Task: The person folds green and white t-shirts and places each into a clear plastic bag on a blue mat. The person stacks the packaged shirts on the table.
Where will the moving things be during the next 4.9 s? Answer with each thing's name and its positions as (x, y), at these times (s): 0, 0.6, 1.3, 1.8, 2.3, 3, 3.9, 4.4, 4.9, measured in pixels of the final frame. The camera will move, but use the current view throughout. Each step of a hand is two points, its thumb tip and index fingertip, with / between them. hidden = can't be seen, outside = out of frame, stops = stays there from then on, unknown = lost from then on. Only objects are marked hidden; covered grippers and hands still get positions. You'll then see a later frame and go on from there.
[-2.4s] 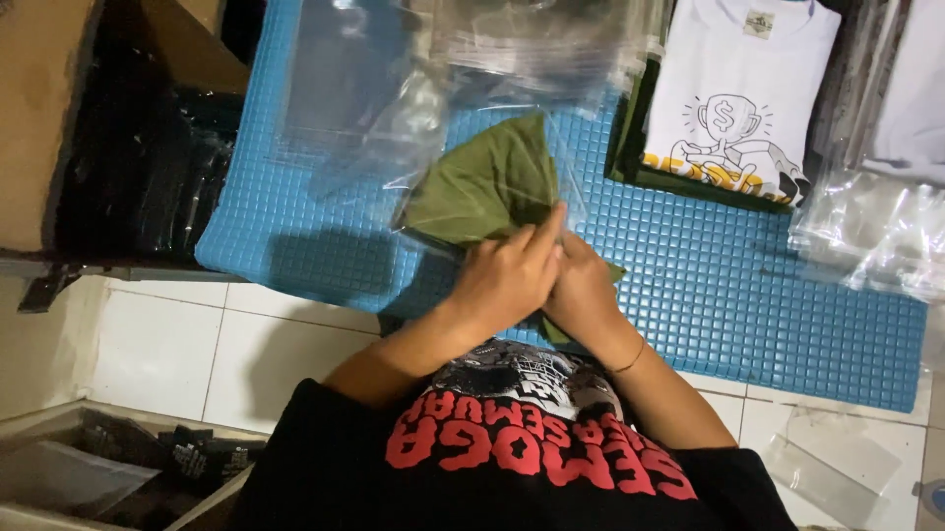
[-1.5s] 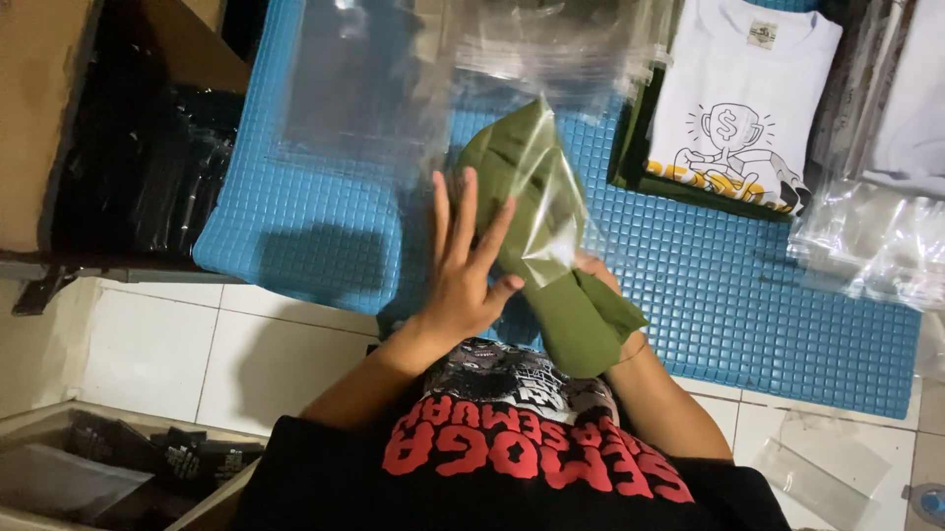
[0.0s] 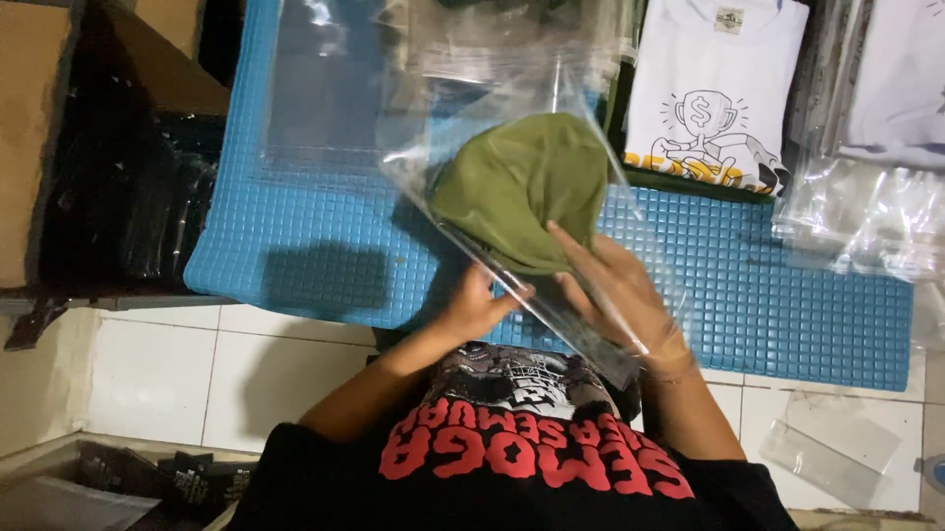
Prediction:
green t-shirt: (524, 192) (533, 219) (572, 231) (560, 239) (561, 232) (562, 212) (557, 217) (533, 213) (549, 215)
clear plastic bag: (534, 214) (564, 241) (585, 246) (573, 250) (574, 242) (579, 225) (574, 230) (550, 224) (563, 225)
left hand: (535, 294)/(513, 244) (457, 216)/(451, 181) (491, 217)/(496, 172) (487, 226)/(497, 180) (493, 226)/(497, 177) (494, 220)/(501, 169) (480, 231)/(478, 171) (407, 201)/(409, 178) (458, 222)/(469, 186)
right hand: (546, 282)/(538, 231) (563, 258)/(562, 225) (542, 323)/(522, 251) (512, 318)/(497, 251) (525, 290)/(509, 229) (508, 273)/(491, 234) (507, 251)/(507, 178) (484, 268)/(457, 236) (500, 223)/(500, 154)

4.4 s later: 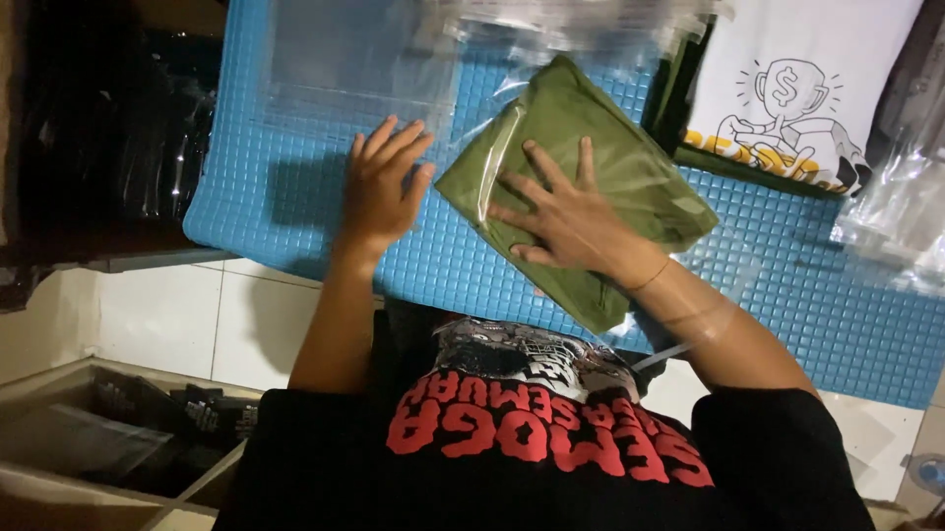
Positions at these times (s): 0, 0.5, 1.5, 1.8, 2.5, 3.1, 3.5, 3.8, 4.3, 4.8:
green t-shirt: (573, 192) (591, 197) (594, 228) (591, 234) (603, 193) (605, 189) (589, 202) (564, 222) (554, 215) (546, 212)
clear plastic bag: (591, 207) (606, 211) (612, 238) (605, 240) (610, 199) (618, 199) (607, 212) (578, 229) (568, 219) (564, 217)
left hand: (431, 164)/(434, 136) (487, 194)/(504, 154) (570, 266)/(583, 202) (563, 278)/(575, 211) (572, 273)/(580, 218) (511, 240)/(519, 215) (525, 246)/(542, 198) (501, 235)/(509, 186) (504, 161)/(519, 118) (510, 149)/(527, 112)
right hand: (511, 248)/(484, 210) (534, 201)/(544, 120) (707, 277)/(713, 255) (755, 245)/(781, 219) (714, 230)/(739, 234) (698, 292)/(708, 282) (678, 323)/(651, 313) (629, 296)/(625, 280) (604, 271)/(609, 223) (550, 248)/(575, 179)

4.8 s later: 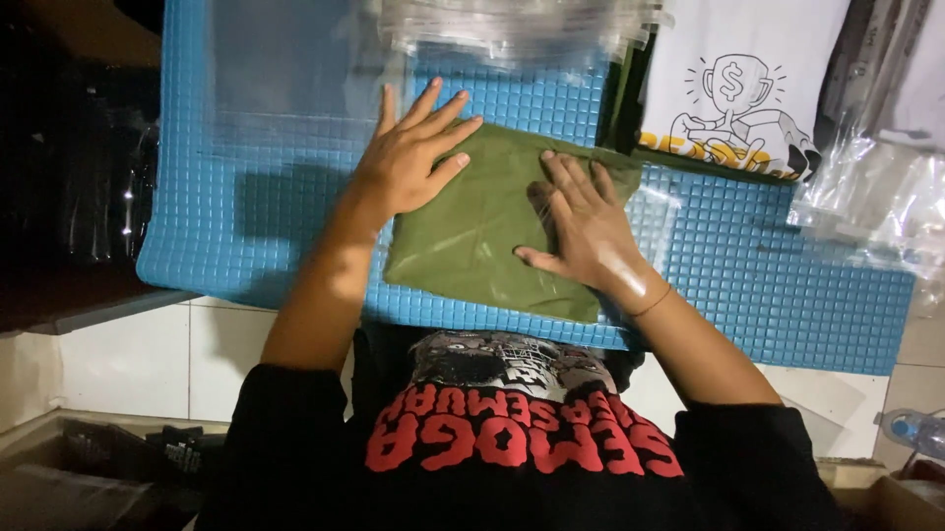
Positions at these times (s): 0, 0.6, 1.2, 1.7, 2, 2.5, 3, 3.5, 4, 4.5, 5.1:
green t-shirt: (509, 217) (511, 217) (512, 211) (507, 214) (513, 215) (520, 210) (508, 207) (506, 208) (504, 208) (489, 206) (488, 201)
left hand: (466, 156)/(480, 118) (481, 185)/(494, 130) (488, 190)/(501, 128) (482, 203)/(500, 137) (494, 208)/(520, 144) (519, 266)/(537, 187) (529, 250)/(527, 167) (522, 245)/(514, 161) (507, 238)/(494, 157) (369, 192)/(348, 166) (387, 228)/(362, 219)
right hand: (516, 253)/(535, 181) (507, 253)/(544, 198) (505, 242)/(506, 158) (560, 229)/(611, 169) (563, 236)/(603, 175) (582, 280)/(596, 211) (561, 280)/(555, 223) (593, 243)/(572, 214) (568, 297)/(564, 260) (569, 319)/(557, 268) (549, 309)/(535, 264)

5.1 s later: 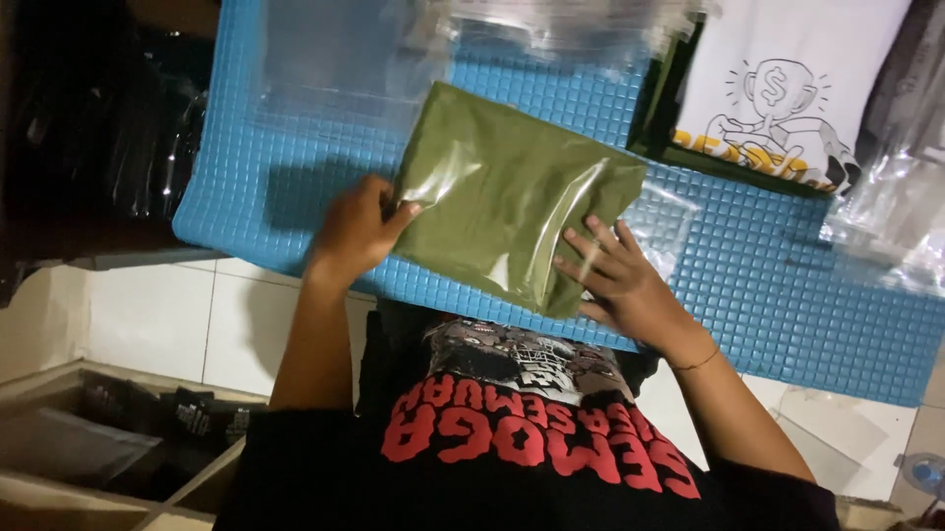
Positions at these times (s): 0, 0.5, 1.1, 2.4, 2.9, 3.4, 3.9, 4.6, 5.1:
green t-shirt: (517, 196) (518, 201) (558, 148) (560, 41) outside outside outside outside outside
clear plastic bag: (540, 205) (546, 215) (564, 157) (554, 59) outside outside outside outside outside
left hand: (416, 213)/(392, 203) (427, 224)/(402, 171) (435, 211)/(404, 146) (463, 109)/(373, 1) outside outside unknown
right hand: (566, 307)/(557, 262) (678, 212)/(678, 189) (664, 210)/(683, 197) (687, 149)/outside outside outside outside outside outside

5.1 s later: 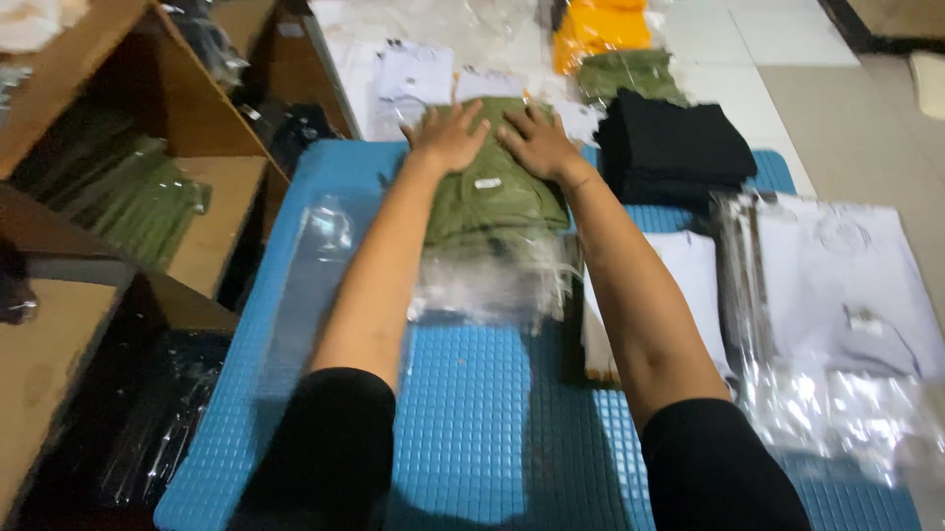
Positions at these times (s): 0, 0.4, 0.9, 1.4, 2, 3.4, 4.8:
white printed t-shirt: (664, 302) (664, 302) (652, 306) (650, 305) (655, 297) (530, 440) (530, 422)
clear plastic bag: (314, 288) (314, 288) (314, 288) (314, 288) (314, 288) (342, 296) (396, 377)
left hand: (487, 120)/(477, 103) (548, 164)/(535, 141) (591, 385)/(574, 343) (593, 387)/(575, 364) (593, 349)/(583, 345) (381, 385)/(364, 357) (460, 434)/(425, 401)
right hand: (501, 126)/(513, 112) (630, 286)/(634, 256) (647, 391)/(652, 340) (649, 374)/(653, 342) (667, 349)/(668, 327) (552, 411)/(575, 395) (499, 520)/(524, 406)

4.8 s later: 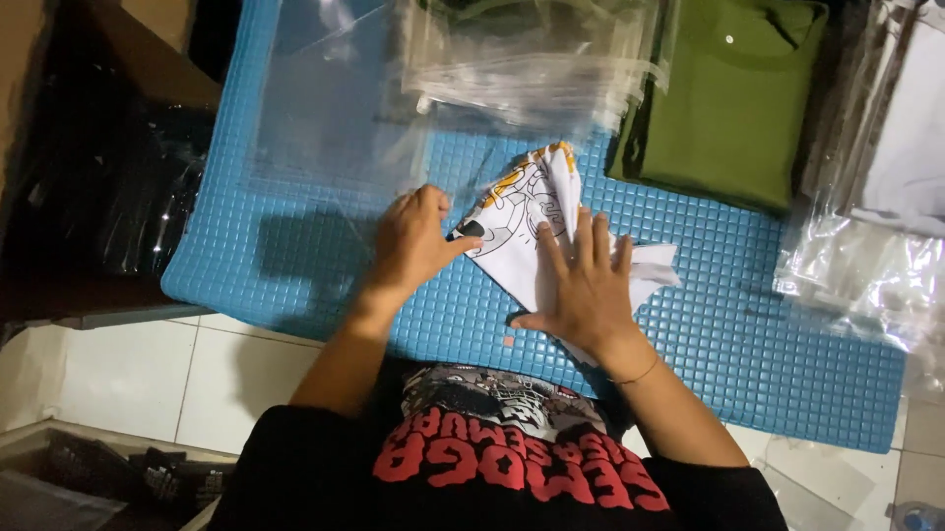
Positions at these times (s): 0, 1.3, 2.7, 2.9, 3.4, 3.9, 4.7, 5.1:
white printed t-shirt: (554, 243) (525, 251) (544, 277) (552, 277) (552, 283) (541, 284) (583, 264) (586, 260)
clear plastic bag: (406, 184) (428, 183) (461, 207) (499, 203) (499, 221) (468, 218) (546, 175) (578, 170)
left hand: (474, 248)/(441, 208) (450, 225)/(447, 202) (467, 274)/(449, 183) (522, 284)/(498, 192) (532, 294)/(520, 203) (518, 242)/(496, 165) (561, 312)/(544, 198) (566, 324)/(563, 221)
right hand: (506, 330)/(549, 227) (556, 284)/(539, 254) (554, 289)/(545, 274) (546, 289)/(526, 279) (556, 271)/(551, 260) (566, 267)/(547, 263) (607, 273)/(588, 262) (622, 271)/(603, 255)

